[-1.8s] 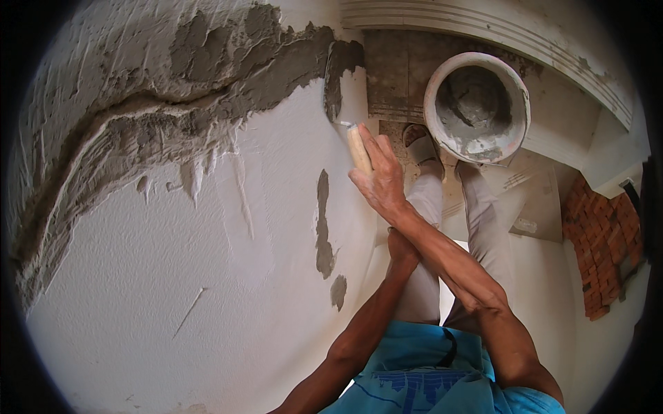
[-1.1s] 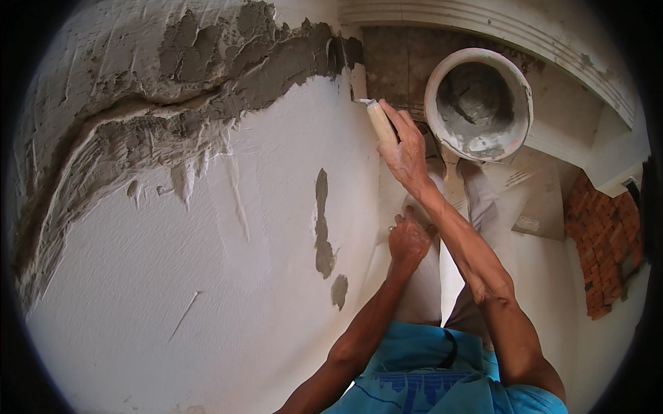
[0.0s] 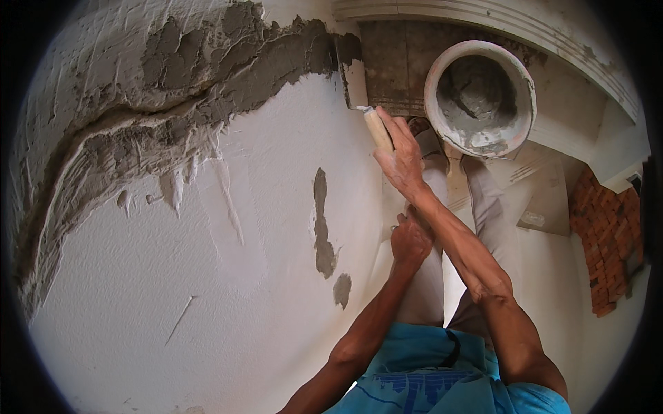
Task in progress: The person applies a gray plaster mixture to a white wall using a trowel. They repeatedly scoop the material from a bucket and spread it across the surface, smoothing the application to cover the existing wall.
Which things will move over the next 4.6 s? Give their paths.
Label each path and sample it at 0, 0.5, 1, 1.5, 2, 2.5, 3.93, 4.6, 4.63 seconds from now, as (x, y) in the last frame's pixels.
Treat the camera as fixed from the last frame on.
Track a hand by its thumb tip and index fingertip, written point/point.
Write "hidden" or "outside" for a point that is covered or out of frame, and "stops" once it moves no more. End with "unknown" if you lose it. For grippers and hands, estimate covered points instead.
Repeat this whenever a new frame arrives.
wooden-handled trowel: (347, 99) (328, 115) (327, 97) (333, 92) (302, 129) (288, 135) (266, 146) (300, 139) (295, 139)
right hand: (381, 150)/(380, 110) (374, 168)/(371, 128) (370, 156)/(367, 113) (373, 155)/(372, 111) (367, 178)/(360, 135) (363, 185)/(351, 140) (348, 201)/(326, 160) (375, 216)/(361, 159) (371, 215)/(358, 156)

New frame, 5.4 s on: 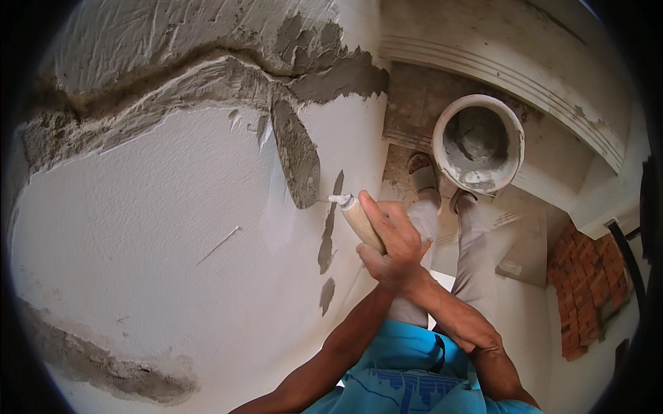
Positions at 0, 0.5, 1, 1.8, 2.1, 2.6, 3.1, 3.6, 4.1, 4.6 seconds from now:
wooden-handled trowel: (304, 182) (305, 186) (299, 175) (309, 173) (312, 187) (309, 177) (322, 150) (352, 139) (342, 132) (335, 143)
right hand: (367, 242)/(366, 192) (367, 244)/(366, 198) (354, 239)/(349, 198) (366, 235)/(367, 190) (368, 243)/(364, 202) (367, 242)/(363, 199) (371, 222)/(371, 174) (383, 208)/(390, 160) (374, 201)/(380, 154) (375, 212)/(380, 163)

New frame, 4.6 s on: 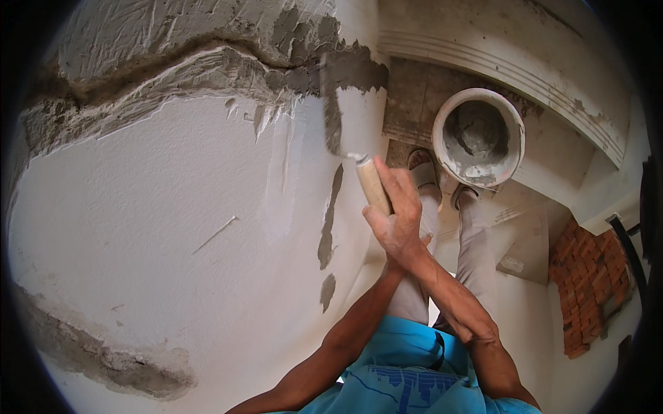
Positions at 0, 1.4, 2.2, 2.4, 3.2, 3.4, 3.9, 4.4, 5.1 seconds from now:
wooden-handled trowel: (333, 137) (323, 110) (309, 120) (329, 117) (286, 100) (319, 179) (480, 167) (475, 153) (468, 157)
right hand: (375, 206)/(378, 156) (368, 183)/(369, 130) (361, 206)/(360, 147) (376, 203)/(378, 146) (344, 193)/(347, 127) (390, 242)/(386, 192) (511, 205)/(509, 179) (499, 164)/(495, 158) (498, 163)/(494, 156)

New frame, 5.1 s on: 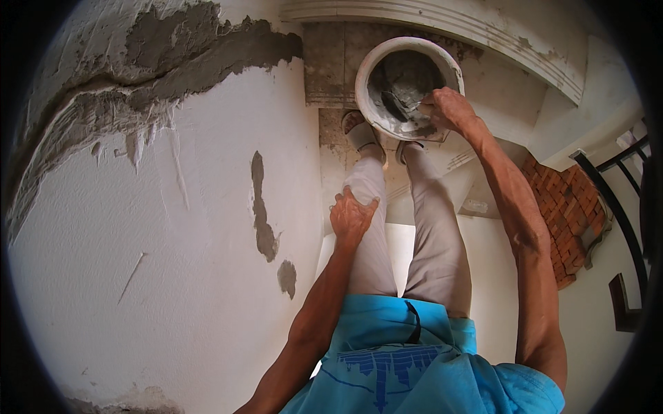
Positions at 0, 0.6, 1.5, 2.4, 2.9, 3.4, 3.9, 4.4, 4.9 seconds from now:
wooden-handled trowel: (402, 110) (408, 120) (343, 76) (285, 78) (281, 85) (268, 92) (261, 111) (259, 115) (234, 104)
left hand: (377, 203)/(347, 189) (378, 202)/(346, 189) (379, 203)/(351, 193) (381, 202)/(351, 191) (380, 202)/(351, 191) (371, 206)/(361, 201) (370, 203)/(358, 197) (374, 204)/(355, 196) (380, 204)/(350, 191)
right hand: (436, 111)/(430, 104) (450, 138)/(435, 120) (389, 140)/(371, 109) (340, 143)/(327, 101) (331, 145)/(323, 102) (312, 150)/(309, 106) (315, 153)/(306, 109) (319, 148)/(308, 110) (311, 128)/(293, 98)

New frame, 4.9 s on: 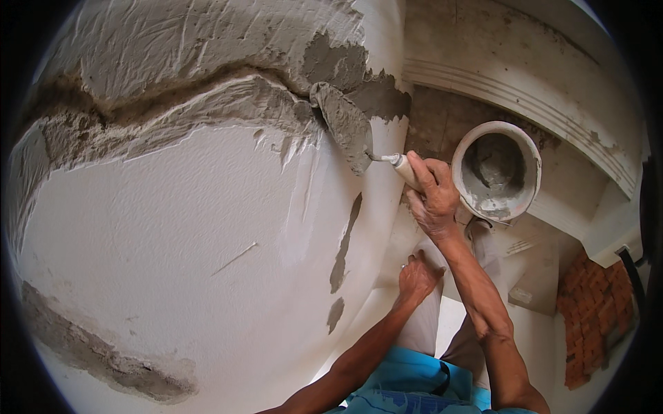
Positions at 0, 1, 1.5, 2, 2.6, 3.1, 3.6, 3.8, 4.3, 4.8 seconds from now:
wooden-handled trowel: (354, 145) (377, 151) (361, 150) (379, 148) (372, 160) (350, 178) (319, 174) (317, 179) (353, 163) (332, 156)
left hand: (442, 271)/(419, 253) (441, 271)/(419, 253) (431, 273)/(424, 266) (433, 270)/(420, 257) (434, 270)/(423, 262) (437, 267)/(418, 256) (442, 269)/(420, 253) (443, 270)/(421, 252) (440, 268)/(418, 249) (437, 265)/(415, 245)
right hand: (412, 187)/(409, 158) (431, 195)/(427, 161) (398, 207)/(401, 167) (412, 209)/(418, 164) (399, 220)/(407, 174) (384, 249)/(392, 191) (360, 259)/(372, 201) (358, 263)/(369, 206) (386, 244)/(395, 184) (373, 235)/(380, 181)

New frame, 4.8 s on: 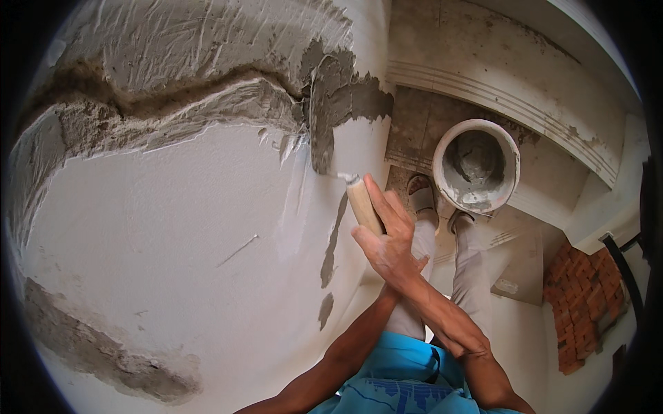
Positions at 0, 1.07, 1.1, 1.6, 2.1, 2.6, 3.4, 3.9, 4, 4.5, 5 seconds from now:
wooden-handled trowel: (322, 155) (346, 174) (350, 169) (348, 157) (368, 148) (356, 176) (364, 164) (344, 178) (352, 174) (348, 183) (351, 148)
left hand: (423, 258)/(400, 239) (420, 260)/(410, 250) (420, 260)/(409, 251) (421, 262)/(410, 253) (423, 259)/(406, 247) (421, 260)/(406, 250) (415, 262)/(407, 254) (417, 258)/(409, 252) (416, 260)/(408, 254) (419, 258)/(408, 249) (419, 267)/(401, 251)
right hand: (362, 228)/(368, 177) (385, 228)/(387, 182) (385, 225)/(388, 179) (378, 216)/(382, 170) (392, 206)/(398, 161) (391, 225)/(390, 180) (389, 223)/(391, 177) (385, 225)/(382, 180) (388, 225)/(387, 180) (389, 229)/(385, 182) (386, 207)/(386, 161)

